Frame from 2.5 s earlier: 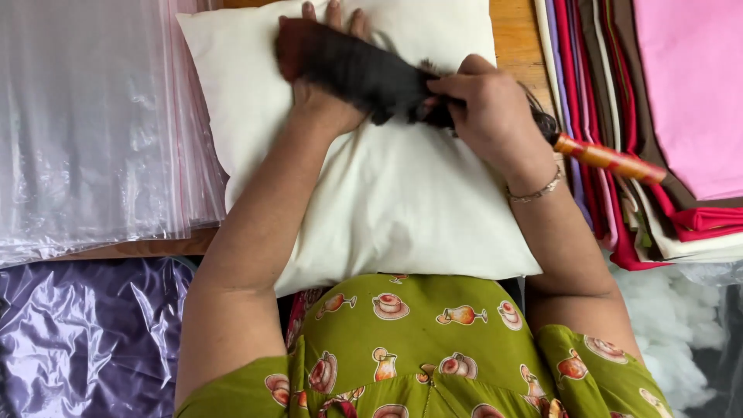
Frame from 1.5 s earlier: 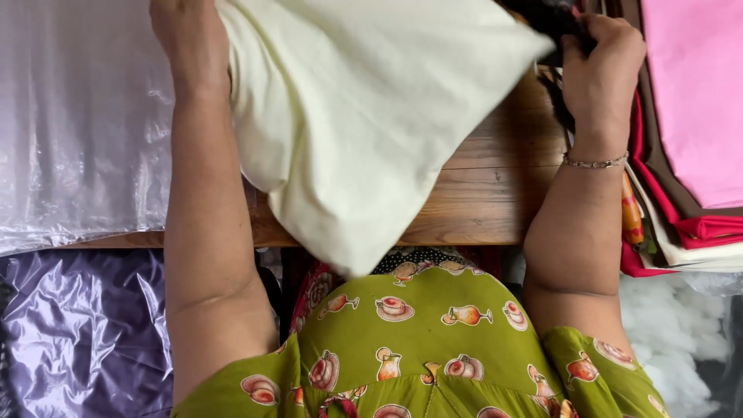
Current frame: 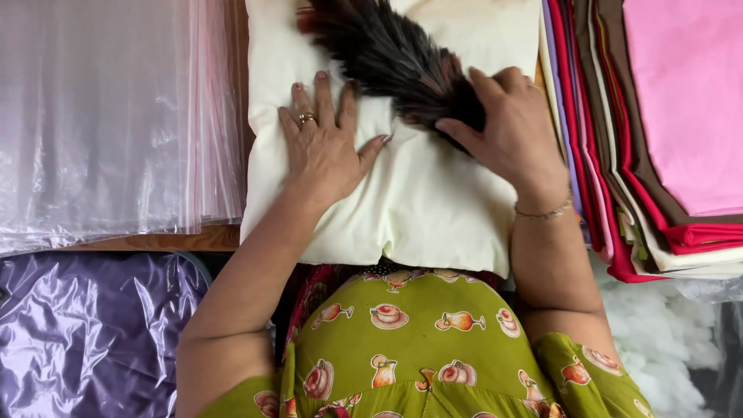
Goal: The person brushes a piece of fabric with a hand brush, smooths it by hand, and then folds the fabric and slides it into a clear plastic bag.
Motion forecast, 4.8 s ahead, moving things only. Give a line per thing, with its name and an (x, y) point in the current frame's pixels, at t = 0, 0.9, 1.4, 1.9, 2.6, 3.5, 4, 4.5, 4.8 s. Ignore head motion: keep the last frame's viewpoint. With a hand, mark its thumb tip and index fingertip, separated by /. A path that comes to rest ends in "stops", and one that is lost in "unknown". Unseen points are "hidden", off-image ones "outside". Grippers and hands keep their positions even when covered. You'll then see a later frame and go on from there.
cream fabric cushion: (389, 122) (389, 122) (389, 122) (389, 122) (389, 122) (373, 114) (415, 130) (424, 133) (424, 132)
dark feather duster: (441, 93) (470, 80) (380, 131) (486, 123) (520, 94) (491, 99) (420, 136) (416, 140) (539, 98)
left hand: (384, 135)/(346, 83) (364, 124)/(321, 81) (373, 127)/(339, 86) (372, 127)/(338, 80) (374, 129)/(339, 79) (363, 163)/(367, 165) (387, 129)/(360, 85) (353, 87)/(325, 25) (304, 70)/(289, 63)
right hand: (445, 125)/(468, 79) (520, 132)/(504, 101) (463, 184)/(436, 140) (498, 166)/(498, 162) (516, 166)/(525, 122) (504, 158)/(508, 124) (473, 204)/(458, 157) (475, 201)/(462, 156) (545, 158)/(555, 121)

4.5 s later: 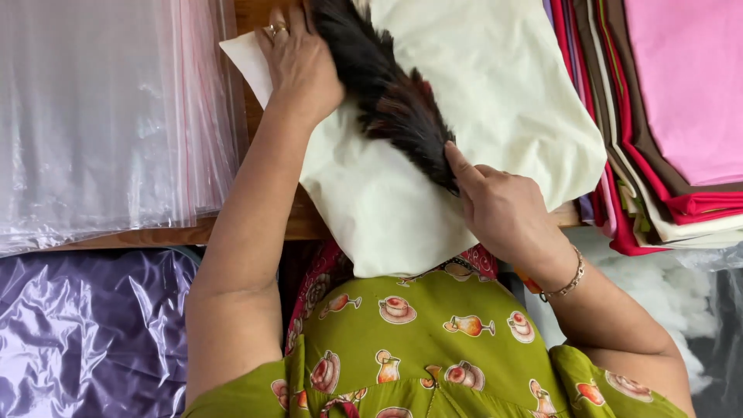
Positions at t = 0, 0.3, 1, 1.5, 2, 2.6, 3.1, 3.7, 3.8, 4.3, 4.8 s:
cream fabric cushion: (418, 116) (419, 115) (403, 143) (386, 124) (387, 99) (394, 104) (394, 104) (394, 104) (394, 104) (397, 107) (387, 105)
dark feather duster: (412, 122) (534, 74) (485, 70) (436, 103) (430, 120) (481, 93) (388, 104) (442, 85) (502, 72) (516, 86) (463, 112)
left hand: (344, 71)/(313, 5) (293, 54)/(277, 47) (348, 163)/(317, 179) (376, 118)/(355, 71) (373, 100)/(331, 59) (362, 115)/(334, 65) (364, 122)/(340, 71) (366, 124)/(341, 75) (368, 121)/(344, 67) (367, 133)/(334, 67) (358, 194)/(371, 198)
right hand: (474, 182)/(459, 137) (542, 135)/(551, 97) (503, 121)/(511, 79) (486, 158)/(467, 117) (488, 170)/(470, 132) (514, 149)/(500, 111) (449, 154)/(421, 116) (491, 148)/(471, 104) (525, 122)/(518, 84) (533, 139)/(529, 102) (509, 169)/(492, 132)

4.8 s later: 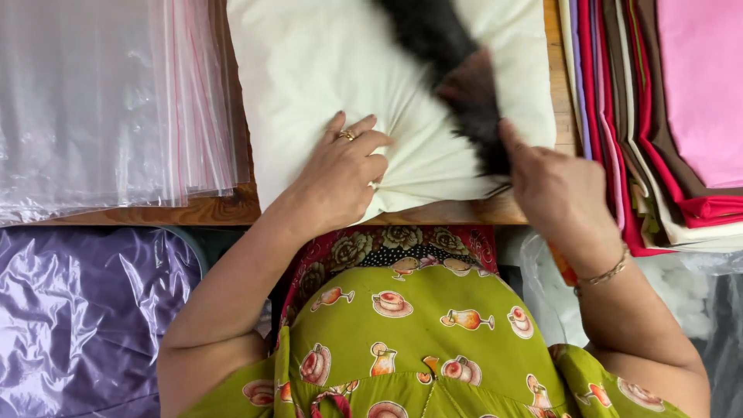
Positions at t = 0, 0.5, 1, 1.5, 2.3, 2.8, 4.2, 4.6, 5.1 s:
dark feather duster: (476, 99) (422, 86) (563, 65) (562, 68) (568, 77) stops
clear plastic zip bag: (87, 93) (87, 93) (87, 93) (87, 93) (87, 93) (87, 93) (87, 93) outside outside
left hand: (360, 182)/(373, 186) (380, 119)/(336, 52) (369, 124)/(334, 57) (391, 179)/(354, 94) (381, 56)/outside (373, 75)/(332, 11) (170, 64)/(175, 59) (182, 32)/(154, 27) (178, 37)/(160, 55)
right hand: (520, 162)/(506, 122) (484, 145)/(459, 107) (580, 128)/(579, 92) (511, 130)/(531, 133) (385, 117)/(391, 50) (416, 69)/(437, 19) (391, 28)/outside (392, 30)/outside (312, 96)/(304, 53)

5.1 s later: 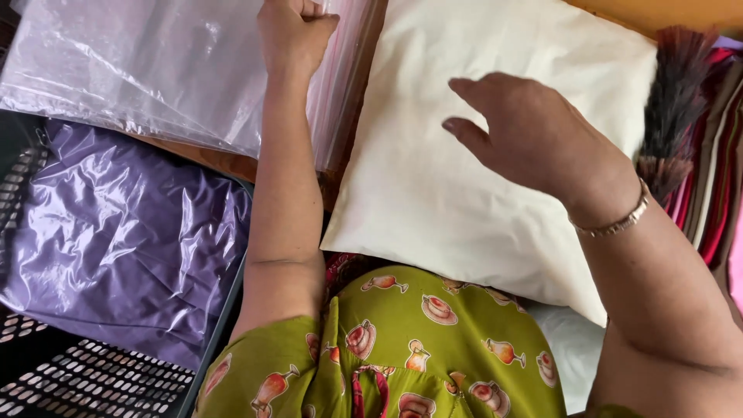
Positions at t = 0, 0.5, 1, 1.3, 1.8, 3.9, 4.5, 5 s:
cream fabric cushion: (493, 145) (493, 145) (493, 145) (493, 145) (493, 145) hidden (538, 138) (552, 137)
clear plastic zip bag: (168, 46) (147, 27) (158, 25) (161, 24) (182, 14) (233, 30) (263, 29) (326, 45)
left hand: (332, 22)/(314, 32) (344, 28)/(335, 33) (332, 11)/(326, 19) outside (339, 9)/(346, 18) (403, 67)/(383, 44) (369, 47)/(378, 13) (392, 58)/(418, 24)
right hand: (452, 123)/(455, 83) (339, 3)/(346, 34) (370, 22)/(362, 26) (385, 28)/(381, 28) (387, 0)/outside unknown

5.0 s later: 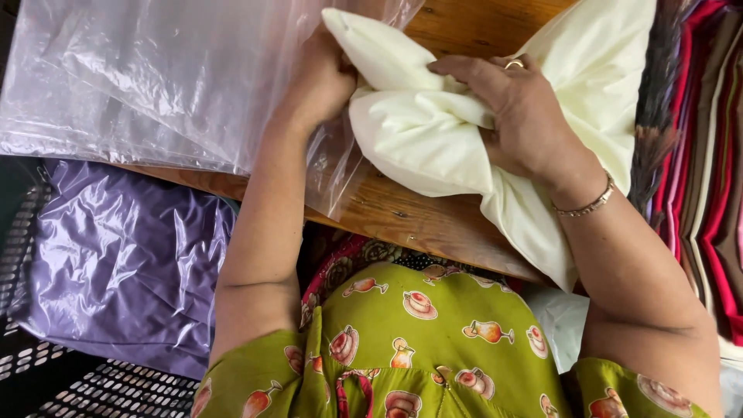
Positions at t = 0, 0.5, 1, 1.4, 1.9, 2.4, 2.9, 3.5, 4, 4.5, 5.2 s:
cream fabric cushion: (511, 122) (517, 126) (526, 113) (544, 103) (553, 95) (559, 79) (529, 107) (484, 115) (473, 121) (416, 90) (433, 99)
clear plastic zip bag: (232, 64) (228, 67) (243, 64) (276, 51) (327, 42) (347, 56) (299, 61) (301, 54) (301, 54) (301, 53) (295, 53)
left hand: (344, 59)/(364, 20) (344, 45)/(373, 26) (434, 100)/(448, 84) (388, 114)/(383, 116) (432, 133)/(421, 114) (452, 169)/(447, 182) (473, 83)/(455, 7) (475, 75)/(455, 5) (478, 72)/(458, 2) (513, 89)/(490, 12) (513, 84)/(501, 31)
right hand: (452, 129)/(439, 65) (441, 115)/(410, 88) (445, 81)/(444, 17) (488, 76)/(469, 38) (511, 61)/(500, 28) (548, 34)/(572, 35) (467, 85)/(472, 50) (526, 87)/(552, 68) (483, 201)/(524, 83) (506, 106)/(506, 81) (491, 191)/(538, 70)

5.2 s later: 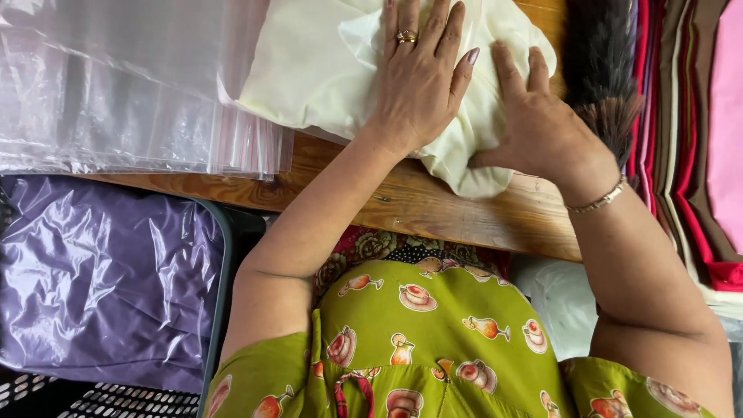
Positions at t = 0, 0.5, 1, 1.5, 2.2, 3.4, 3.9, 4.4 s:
cream fabric cushion: (401, 75) (362, 59) (442, 46) (414, 63) (345, 38) (395, 66) (397, 66) (411, 67)
clear plastic zip bag: (255, 41) (285, 43) (395, 46) (408, 63) (398, 53) (425, 64) stops
left hand: (479, 55)/(462, 3) (497, 64)/(498, 16) (572, 57)/(599, 6) (474, 48)/outside (480, 61)/outside (449, 38)/outside (449, 44)/outside (448, 45)/outside
right hand: (469, 166)/(502, 40) (460, 70)/(468, 43) (571, 67)/(587, 70) (495, 112)/(516, 45) (465, 29)/(454, 34) (524, 1)/(547, 16) (522, 11)/(570, 8) (425, 97)/(451, 27)

